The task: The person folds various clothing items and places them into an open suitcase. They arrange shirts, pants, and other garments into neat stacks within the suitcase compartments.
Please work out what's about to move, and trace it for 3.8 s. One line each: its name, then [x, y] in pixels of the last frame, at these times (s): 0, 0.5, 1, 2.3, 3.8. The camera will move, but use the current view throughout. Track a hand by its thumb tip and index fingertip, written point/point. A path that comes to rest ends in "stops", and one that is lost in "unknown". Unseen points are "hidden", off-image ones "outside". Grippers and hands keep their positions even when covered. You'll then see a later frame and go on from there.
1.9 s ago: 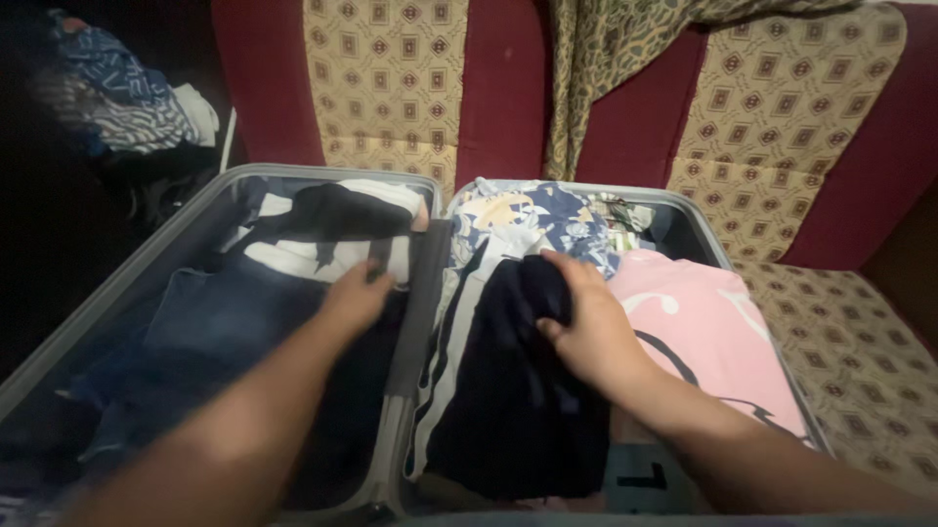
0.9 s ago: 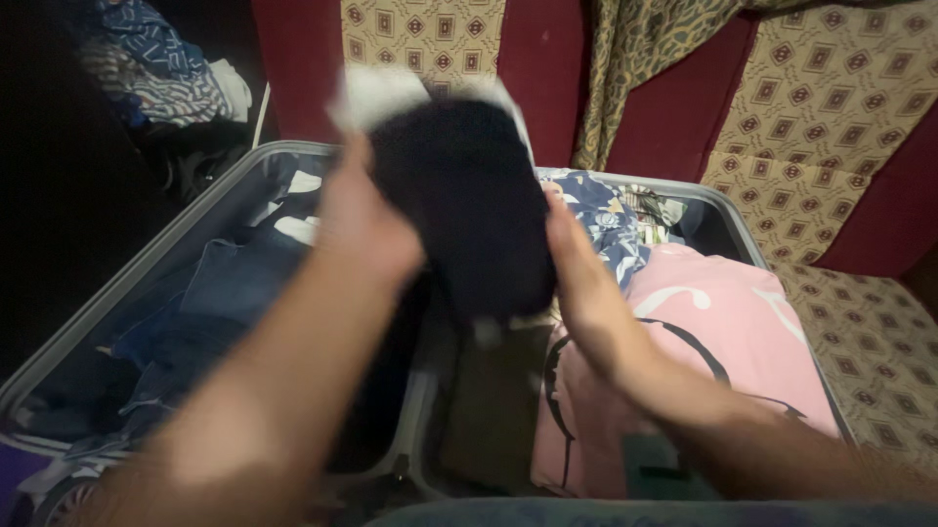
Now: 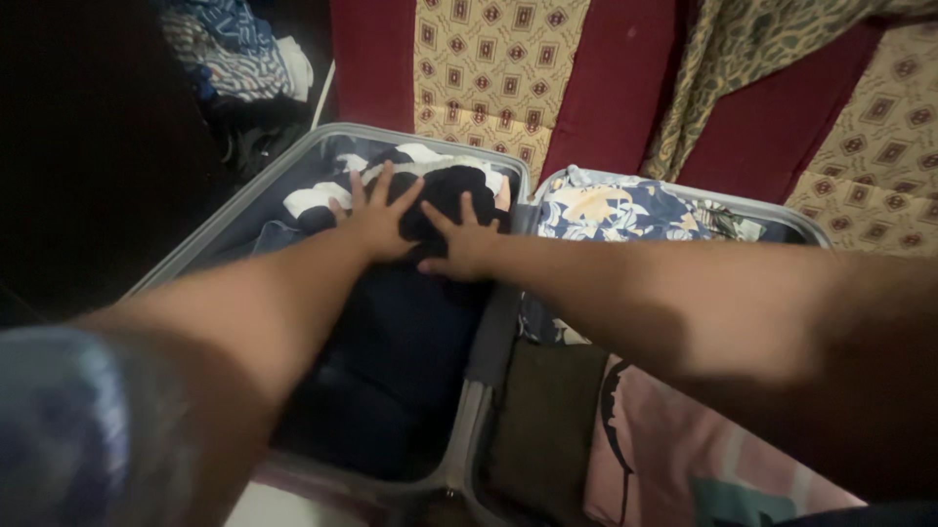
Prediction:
navy and white garment: [432, 205] [448, 212] [455, 225] [428, 210] [428, 210]
light pink printed shirt: [696, 446] [696, 446] [696, 446] [841, 453] [432, 199]
left hand: [426, 250]/[421, 182] [437, 260]/[432, 199] [429, 251]/[429, 194] [653, 516]/[659, 396] [308, 160]/[313, 145]
right hand: [423, 271]/[426, 204] [434, 277]/[432, 251] [452, 367]/[438, 323] [731, 509]/[694, 483] outside

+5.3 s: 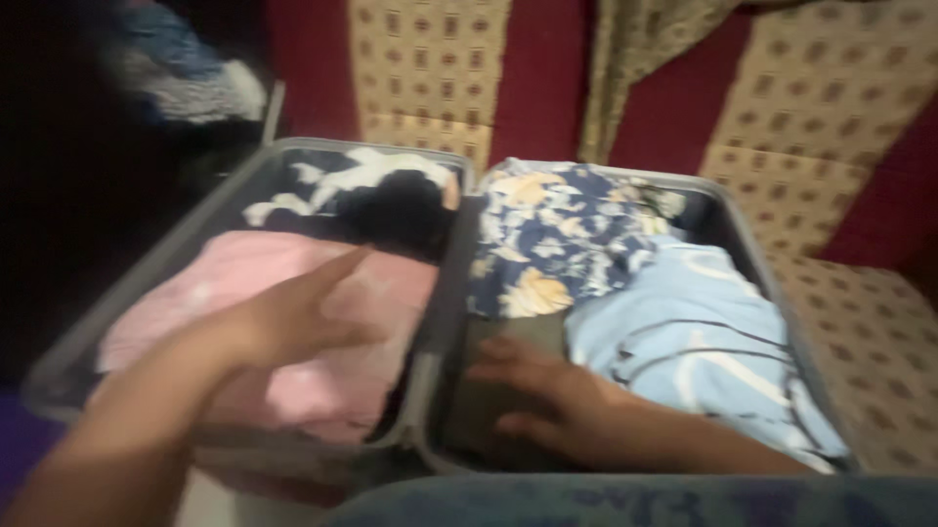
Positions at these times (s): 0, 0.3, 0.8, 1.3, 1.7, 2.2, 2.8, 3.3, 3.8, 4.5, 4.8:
light pink printed shirt: [278, 329] [150, 402] stops
light blue printed shirt: [689, 351] [689, 351] [781, 358] outside [381, 65] [283, 293] [283, 319] [284, 318] [298, 313] [327, 229] [327, 229]
white Bailey shirt: hidden hidden hidden [647, 315] [647, 315] [647, 315] [647, 315] [647, 315] [647, 315] [732, 355] [790, 344]
left hand: [371, 328]/[347, 252] [640, 372]/[597, 326] [653, 365]/[652, 381] [581, 209]/[719, 266] [213, 27]/[265, 7] [170, 315]/[143, 317] [302, 291]/[269, 260] [301, 291]/[263, 261] [313, 283]/[273, 254] [575, 350]/[563, 313] [608, 300]/[668, 377]
right hand: [512, 429]/[481, 374] [687, 417]/[687, 322] [659, 498]/[660, 358] outside/[936, 63] [480, 66]/[466, 16] [415, 345]/[322, 337] [304, 418]/[298, 328] [332, 435]/[315, 313] [461, 423]/[423, 373] [709, 428]/[667, 376] [785, 331]/[752, 316]

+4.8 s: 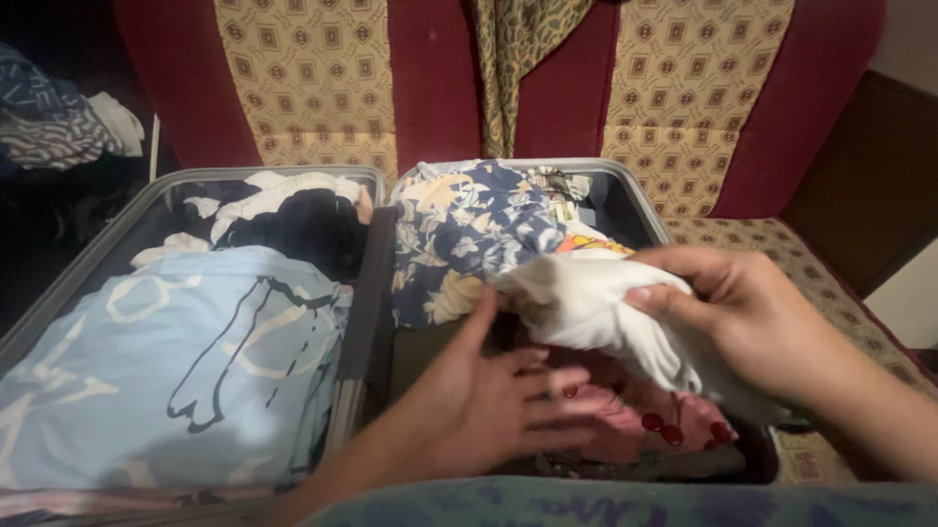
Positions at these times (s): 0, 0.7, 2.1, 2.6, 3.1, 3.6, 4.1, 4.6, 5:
white Bailey shirt: [630, 315] outside [69, 408] [103, 401] [158, 382] [156, 375] stops
pink cherry-print garment: [645, 410] [645, 410] [645, 410] [645, 410] [645, 410] [645, 410] [581, 321] [582, 322] [591, 318]
left hand: [483, 298]/[557, 360] [55, 208]/[130, 152] [83, 319]/[23, 296] [92, 324]/[49, 328] [103, 308]/[25, 286] [475, 381]/[478, 321] [541, 426]/[536, 355] [548, 448]/[521, 387] [559, 367]/[556, 344]
right hand: [641, 297]/[617, 287] [290, 237]/[208, 211] [180, 473]/[165, 333] [187, 475]/[192, 335] [295, 448]/[267, 387] [572, 478]/[513, 388] [588, 450]/[521, 404] [582, 439]/[542, 405] [582, 400]/[559, 341]

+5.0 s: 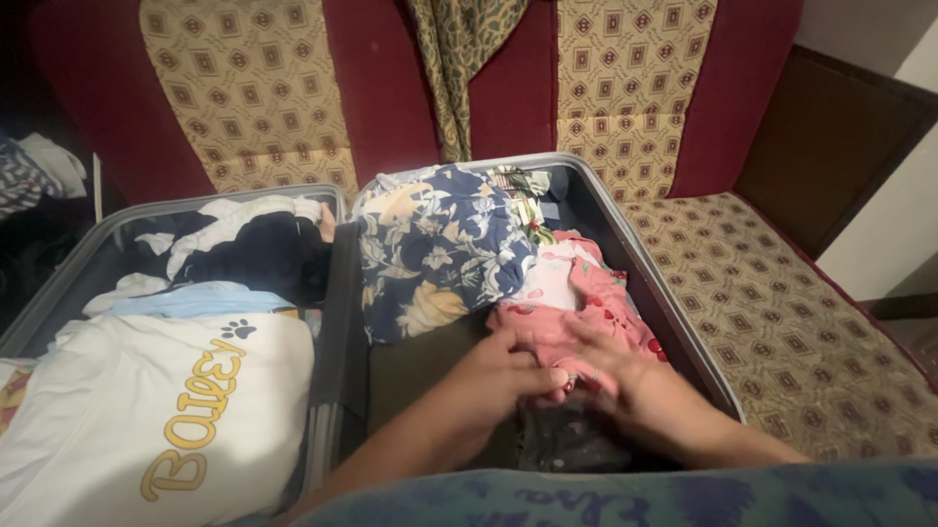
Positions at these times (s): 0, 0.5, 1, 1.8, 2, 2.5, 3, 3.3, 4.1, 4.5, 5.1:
pink cherry-print garment: [579, 322] [572, 374] [98, 279] [66, 403] [75, 395] [72, 398] [98, 371] [125, 322] stops
left hand: [553, 374]/[548, 350] [494, 284]/[569, 302] outside/[14, 215] [89, 348]/[30, 334] [84, 350]/[20, 336] [79, 355]/[16, 341] [26, 315]/[13, 361] [52, 309]/[57, 343] [82, 340]/[59, 319] [94, 341]/[79, 322] [93, 361]/[79, 326]
right hand: [579, 403]/[551, 347] [591, 362]/[536, 337] [278, 291]/[173, 263] [115, 495]/[99, 373] [134, 494]/[111, 376] [156, 477]/[121, 381] [408, 389]/[382, 345] [543, 416]/[500, 369] [499, 374]/[488, 347] [500, 373]/[489, 346] [506, 402]/[499, 382]

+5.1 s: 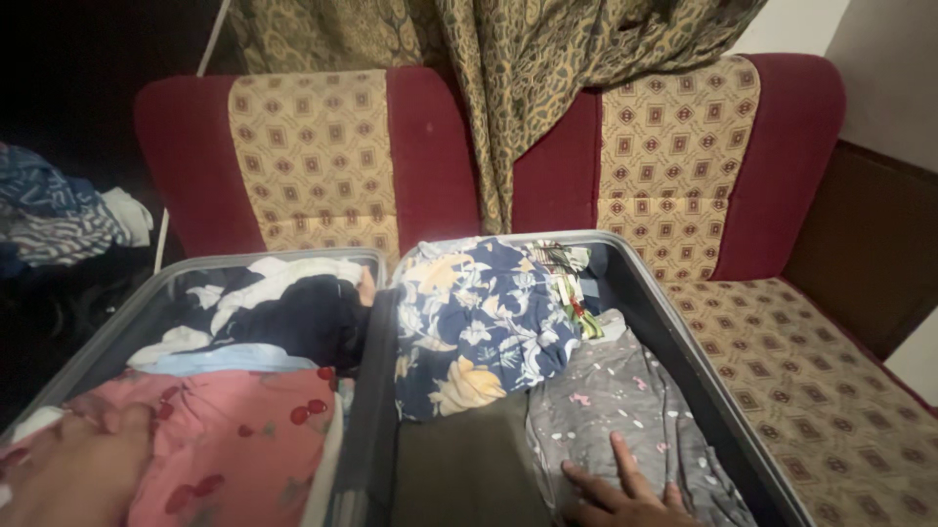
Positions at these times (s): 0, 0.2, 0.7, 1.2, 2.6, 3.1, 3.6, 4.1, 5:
gray patterned garment: [623, 417] [623, 417] [623, 417] [623, 417] [623, 417] [623, 417] [656, 429] [462, 335] [128, 503]
left hand: [144, 458]/[138, 418] [144, 421]/[132, 409] [505, 443]/[509, 391] [523, 462]/[521, 447] [519, 489]/[534, 453] outside/[549, 455] [541, 420]/[556, 436] [358, 310]/[380, 294] outside
right hand: outside/[571, 519] outside/[578, 500] [573, 507]/[557, 474] [558, 487]/[546, 457] [583, 493]/[566, 463] outside/[583, 522] [682, 418]/[630, 388] [507, 327]/[401, 330] outside

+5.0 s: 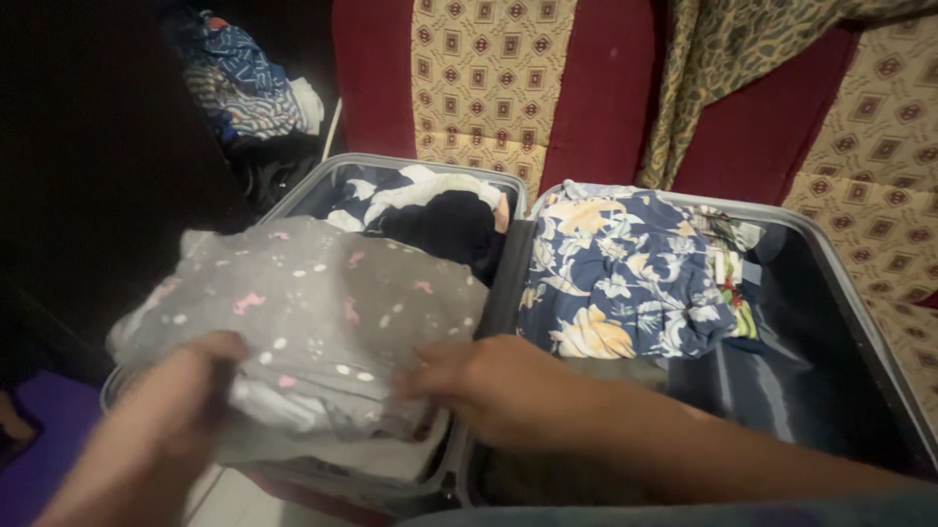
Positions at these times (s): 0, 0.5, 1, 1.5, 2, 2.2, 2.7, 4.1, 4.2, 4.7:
gray patterned garment: [315, 322] [337, 351] [327, 349] [332, 336] [340, 337] [340, 337] [340, 337] [340, 337] [340, 337] [303, 331]
blue floral garment: [619, 274] [619, 274] [619, 274] [619, 274] [614, 279] [620, 270] [531, 154] [389, 216] [389, 219] [375, 212]
left hand: [237, 342]/[225, 349] [290, 262]/[286, 270] [281, 267]/[279, 274] [356, 244]/[318, 224] [373, 268]/[341, 238] [369, 267]/[340, 239] [360, 269]/[326, 240] [352, 271]/[321, 246] [349, 272]/[317, 248] [345, 274]/[332, 249]
right hand: [433, 399]/[396, 389] [351, 434]/[358, 316] [351, 415]/[363, 321] [614, 351]/[598, 354] [609, 292]/[600, 299] [632, 261]/[623, 265] [557, 41]/[550, 42] [411, 210]/[441, 198] stops

